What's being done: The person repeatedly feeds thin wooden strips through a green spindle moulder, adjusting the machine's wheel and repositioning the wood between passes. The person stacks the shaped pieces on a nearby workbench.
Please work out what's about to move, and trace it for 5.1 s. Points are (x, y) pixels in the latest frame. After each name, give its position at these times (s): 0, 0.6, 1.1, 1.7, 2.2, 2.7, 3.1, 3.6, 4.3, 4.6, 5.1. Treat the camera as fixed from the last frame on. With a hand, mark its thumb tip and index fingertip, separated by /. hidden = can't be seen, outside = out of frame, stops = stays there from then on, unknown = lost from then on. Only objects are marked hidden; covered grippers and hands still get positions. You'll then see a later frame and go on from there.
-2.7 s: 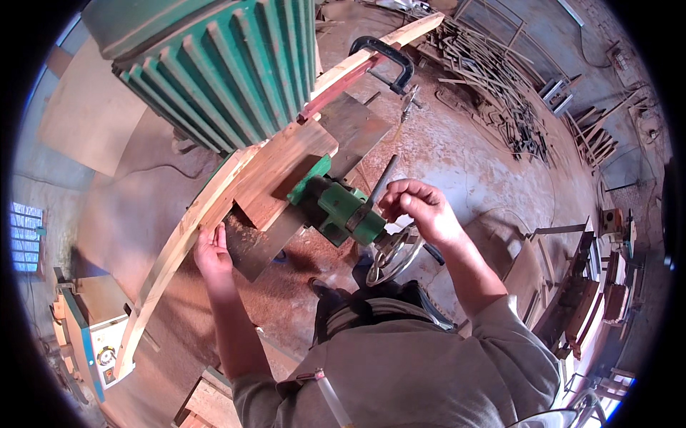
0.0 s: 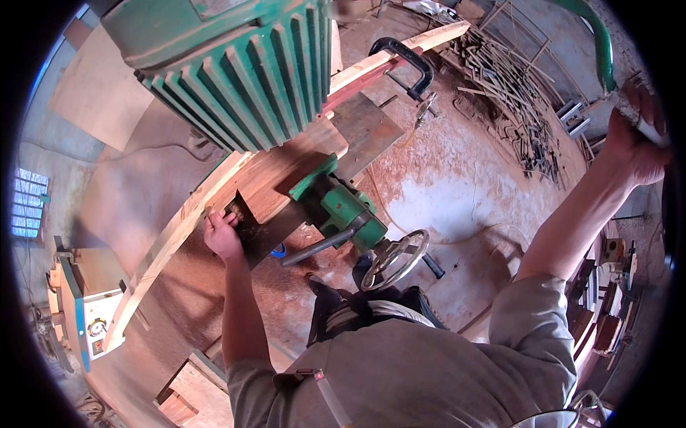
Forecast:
drilled wooden strip: (249, 169) (250, 167) (248, 167) (257, 157) (264, 156) (176, 252) (190, 340) (188, 381) (195, 423) stops
green feed lever with white grip: (609, 80) (553, 152) (526, 165) hidden hidden hidden hidden hidden hidden hidden hidden
metal vise clamping lever: (316, 248) (316, 248) (316, 248) (316, 248) (397, 188) (362, 213) (356, 223) hidden hidden hidden hidden
left hand: (211, 211)/(218, 207) (210, 212)/(219, 210) (207, 212)/(215, 212) (212, 206)/(218, 202) (218, 200)/(224, 194) (135, 294)/(136, 278) (157, 349)/(162, 335) (212, 368)/(207, 365) (200, 415)/(203, 415) (198, 409)/(202, 411) (196, 410)/(201, 412)

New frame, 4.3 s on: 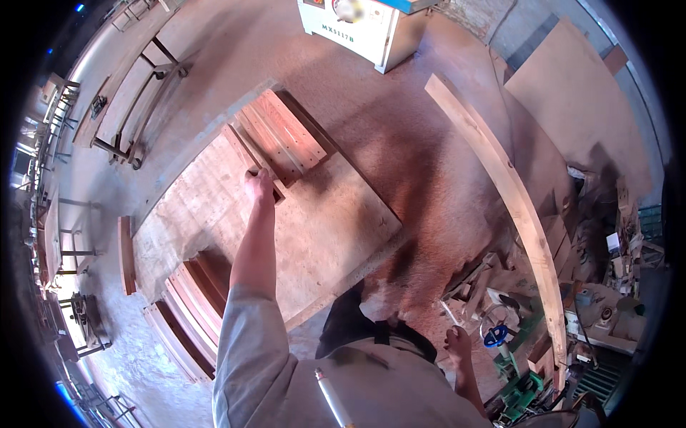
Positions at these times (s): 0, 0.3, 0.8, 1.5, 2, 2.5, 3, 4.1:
drilled wooden strip: (252, 163) (253, 151) (251, 153) (255, 157) (251, 154) (243, 141) (299, 119) (290, 124)
left hand: (263, 171)/(259, 172) (267, 164)/(259, 166) (268, 162)/(259, 165) (252, 221)/(239, 215) (268, 168)/(250, 170) (266, 158)/(261, 157) (303, 130)/(292, 130) (210, 294)/(187, 291)
right hand: (450, 330)/(451, 326) (452, 328)/(454, 324) (455, 324)/(454, 322) (444, 299)/(444, 293) (444, 335)/(443, 334) (453, 325)/(450, 327) (452, 336)/(448, 338) (451, 290)/(448, 291)

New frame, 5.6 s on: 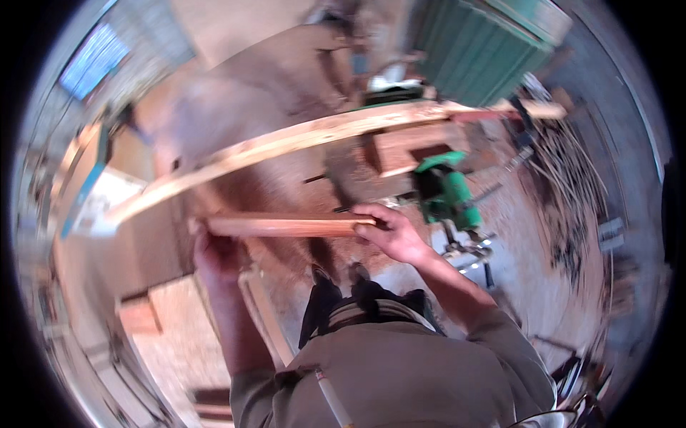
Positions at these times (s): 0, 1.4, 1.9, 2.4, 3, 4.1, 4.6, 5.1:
drilled wooden strip: (287, 225) (317, 149) (330, 139) (381, 127) (382, 128) (390, 127) (384, 128) (382, 129)
metal vise clamping lever: (485, 194) (485, 194) (485, 194) (485, 194) (487, 190) (411, 214) stops
left hand: (199, 225)/(209, 213) (239, 177)/(248, 170) (261, 153)/(271, 149) (325, 136)/(325, 143) (340, 138)/(339, 147) stops
right hand: (360, 228)/(356, 209) (502, 189)/(495, 180) (516, 221)/(509, 217) (522, 211)/(515, 207) (520, 159)/(507, 163) unknown

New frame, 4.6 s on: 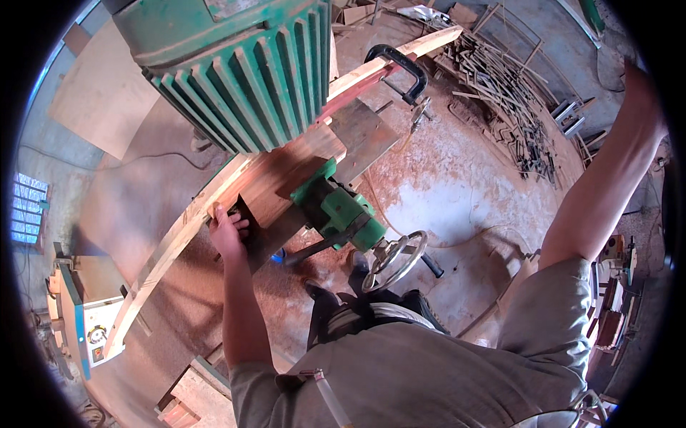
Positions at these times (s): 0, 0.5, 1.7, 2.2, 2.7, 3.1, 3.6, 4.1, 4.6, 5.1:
drilled wooden strip: (255, 169) (255, 170) (255, 171) (252, 167) (258, 171) (217, 207) (152, 257) (208, 225) (223, 197) (242, 181)
green feed lever with white grip: hidden (587, 72) (541, 145) hidden hidden hidden hidden hidden hidden hidden
metal vise clamping lever: (315, 249) (315, 249) (315, 249) (315, 249) (393, 195) (387, 189) stops
left hand: (219, 206)/(227, 211) (218, 205)/(226, 211) (216, 206)/(224, 210) (213, 216)/(220, 213) (219, 209)/(228, 206) (174, 253)/(181, 246) (135, 310)/(113, 290) (170, 282)/(175, 272) (173, 244)/(178, 239) (195, 230)/(198, 224)

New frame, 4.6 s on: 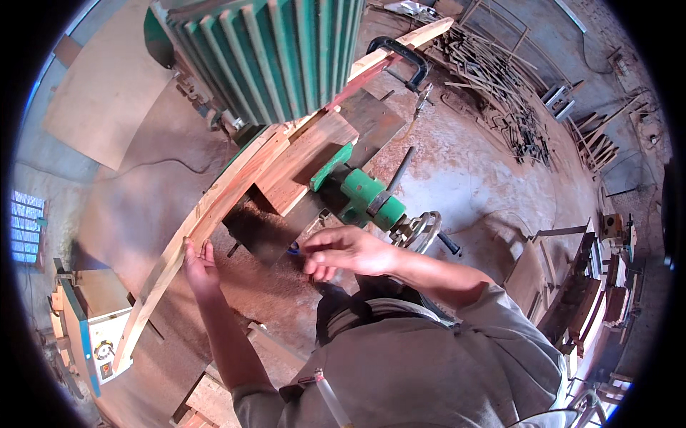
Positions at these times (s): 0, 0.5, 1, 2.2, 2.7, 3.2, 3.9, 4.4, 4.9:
drilled wooden strip: (234, 190) (253, 173) (268, 158) (264, 162) (264, 162) (262, 164) (262, 164) (262, 164) (270, 151)
green feed lever with white grip: hidden hidden hidden hidden hidden hidden (547, 120) (521, 136) hidden
left hand: (184, 242)/(188, 237) (206, 224)/(208, 219) (224, 203)/(223, 202) (228, 202)/(229, 202) (227, 205)/(226, 206) (228, 205)/(226, 206) (226, 204)/(227, 207) (223, 203)/(227, 206) (228, 195)/(235, 197)
right hand: (315, 257)/(303, 248) (417, 197)/(403, 194) (422, 147)/(414, 148) unknown

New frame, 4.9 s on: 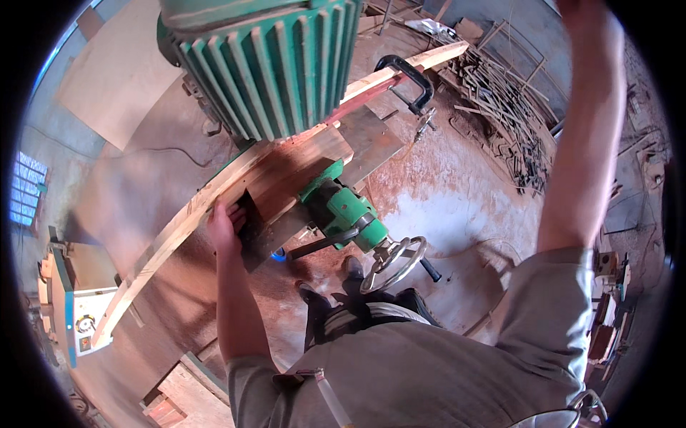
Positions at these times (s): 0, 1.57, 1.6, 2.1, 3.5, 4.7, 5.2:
drilled wooden strip: (264, 160) (186, 348) (188, 353) (188, 392) (165, 419) hidden hidden
curved wooden strip: hidden hidden hidden hidden hidden outside (164, 328)
left hand: (219, 199)/(226, 201) (150, 372)/(150, 357) (153, 374)/(154, 358) (207, 382)/(203, 378) (189, 422)/(189, 426) outside (139, 334)/(140, 328)
right hand: outside (246, 324)/(230, 305) (247, 334)/(234, 317) (235, 381)/(218, 366) (244, 338)/(246, 330) (262, 326)/(258, 318) (337, 285)/(331, 269)

